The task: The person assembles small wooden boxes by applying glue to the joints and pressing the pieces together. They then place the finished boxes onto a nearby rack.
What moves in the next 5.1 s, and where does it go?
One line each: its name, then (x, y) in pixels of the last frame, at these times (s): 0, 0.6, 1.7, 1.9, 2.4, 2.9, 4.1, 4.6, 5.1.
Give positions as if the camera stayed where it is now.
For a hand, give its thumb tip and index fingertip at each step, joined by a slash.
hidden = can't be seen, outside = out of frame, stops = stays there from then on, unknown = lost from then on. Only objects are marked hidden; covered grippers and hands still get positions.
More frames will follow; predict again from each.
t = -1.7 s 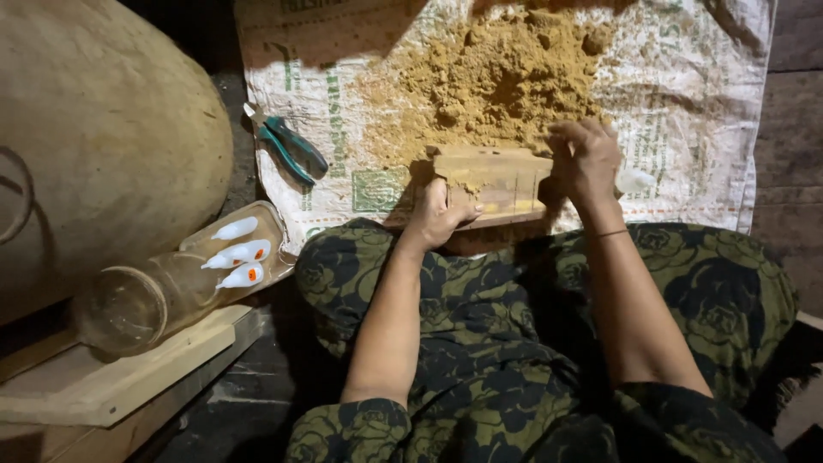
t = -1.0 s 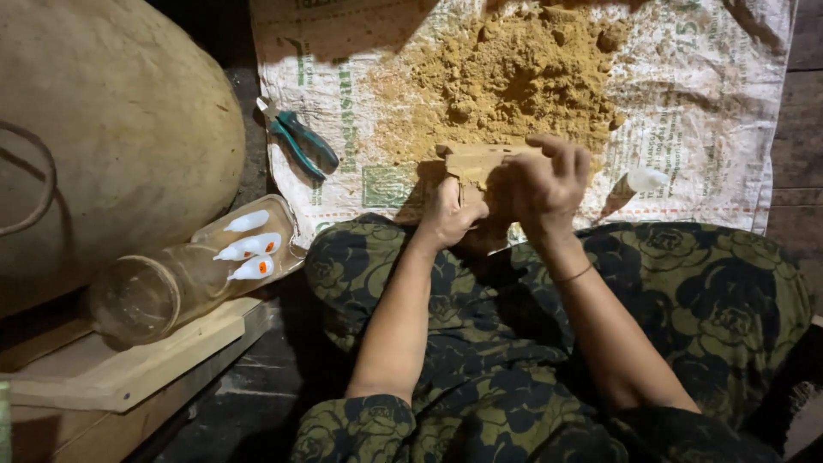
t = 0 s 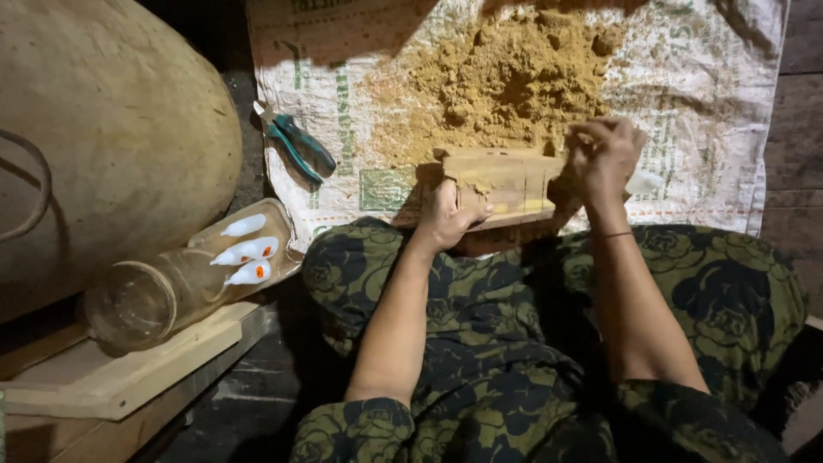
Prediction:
right hand: (571, 133)/(577, 133) (528, 155)/(531, 150) (484, 168)/(482, 140) (514, 128)/(516, 121) (566, 133)/(570, 139) (550, 134)/(549, 127) (484, 150)/(480, 146) (479, 142)/(473, 129) (477, 162)/(475, 134)

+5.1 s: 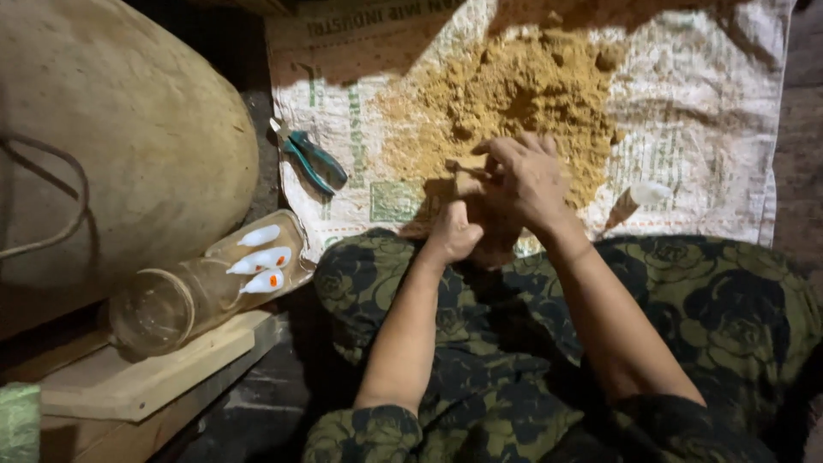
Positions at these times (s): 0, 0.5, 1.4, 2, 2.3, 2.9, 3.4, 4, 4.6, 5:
small wooden box: (507, 198) (507, 200) (522, 214) stops
small white glue bottle: (649, 193) (649, 193) (652, 199) (509, 232) (503, 233) (494, 234) (490, 234) (489, 235) (489, 235) (495, 232)
left hand: (478, 232)/(461, 228) (487, 229)/(470, 234) (497, 238)/(485, 237) (503, 239)/(491, 248) (513, 239)/(499, 244) (522, 235)/(505, 237) (520, 236)/(502, 237) (515, 234)/(498, 236) (510, 234)/(495, 237) (520, 237)/(506, 236)
right hand: (483, 176)/(480, 150) (562, 168)/(561, 174) (633, 189)/(646, 176) (509, 234)/(518, 220) (507, 232)/(511, 227) (499, 236)/(503, 230) (491, 237)/(498, 231) (493, 236)/(494, 234) (494, 237)/(494, 237) (504, 237)/(500, 232)

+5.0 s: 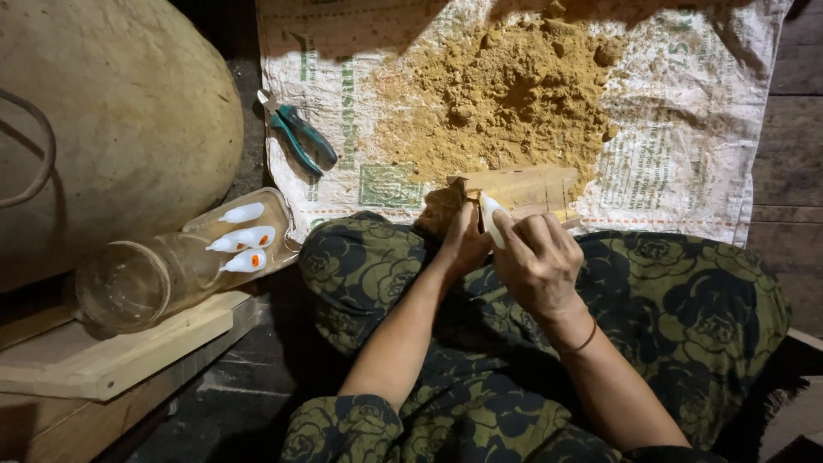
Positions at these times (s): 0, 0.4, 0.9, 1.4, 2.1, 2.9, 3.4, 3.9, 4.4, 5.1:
small white glue bottle: (492, 219) (501, 218) (513, 215) (522, 211) (538, 209) (553, 205) (583, 207) (561, 206) (566, 204) (587, 201)
left hand: (510, 227)/(495, 225) (499, 233)/(485, 230) (503, 230)/(486, 229) (521, 224)/(490, 229) (501, 230)/(479, 232) (512, 229)/(489, 229) (513, 225)/(492, 221) (510, 226)/(488, 223) (506, 226)/(484, 226) (505, 226)/(498, 211)
right hand: (497, 225)/(493, 220) (504, 224)/(502, 218) (520, 224)/(514, 214) (535, 222)/(525, 210) (551, 218)/(540, 206) (565, 215)/(553, 202) (588, 215)/(585, 203) (571, 215)/(564, 202) (578, 216)/(568, 201) (588, 193)/(593, 194)

